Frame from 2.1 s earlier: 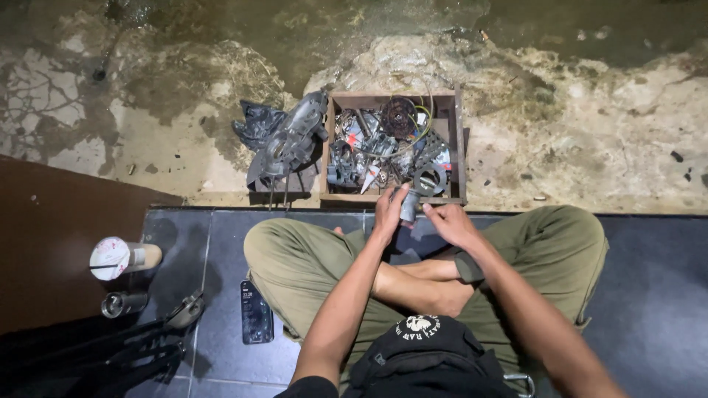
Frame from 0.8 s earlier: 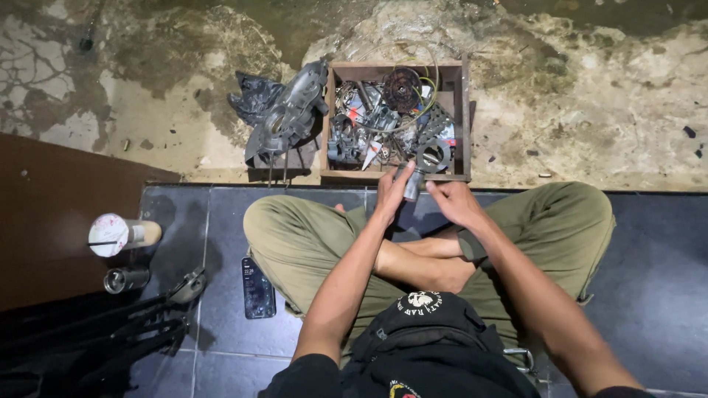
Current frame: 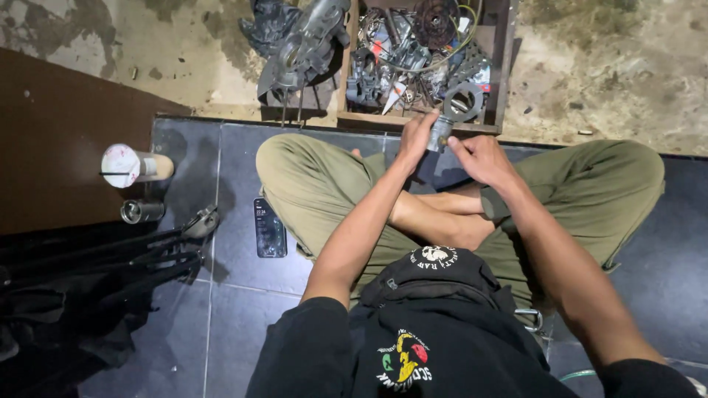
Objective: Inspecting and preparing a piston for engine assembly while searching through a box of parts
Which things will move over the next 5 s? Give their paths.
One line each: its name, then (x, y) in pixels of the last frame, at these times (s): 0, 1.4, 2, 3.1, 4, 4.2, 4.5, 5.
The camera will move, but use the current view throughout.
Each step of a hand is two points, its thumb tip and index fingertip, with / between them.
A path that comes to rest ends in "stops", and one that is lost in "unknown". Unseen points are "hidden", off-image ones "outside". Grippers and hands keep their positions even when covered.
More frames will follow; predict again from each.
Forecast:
silver metal piston: (439, 134) (433, 122) (435, 118) (435, 117) (440, 118) (435, 119) (437, 120) (441, 118)
small thin scraping tool: (446, 142) (460, 118) (460, 118) (458, 119) (463, 115) stops
left hand: (438, 109)/(438, 122) (459, 114)/(446, 111) (459, 129)/(442, 105) (457, 131)/(443, 105) (462, 131)/(436, 107) (465, 134)/(445, 117) (466, 132)/(446, 117) (462, 128)/(443, 111)
right hand: (452, 141)/(471, 165) (467, 115)/(467, 139) (468, 115)/(466, 132) (465, 113)/(463, 126) stops

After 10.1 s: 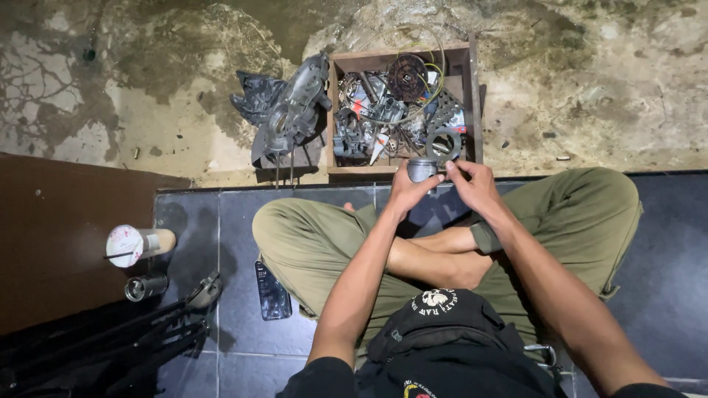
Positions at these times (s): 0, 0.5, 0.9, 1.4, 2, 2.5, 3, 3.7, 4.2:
left hand: (447, 179)/(426, 167) (449, 177)/(430, 166) (446, 178)/(423, 159) (443, 178)/(416, 159) (442, 171)/(419, 153) (442, 178)/(425, 165) stops

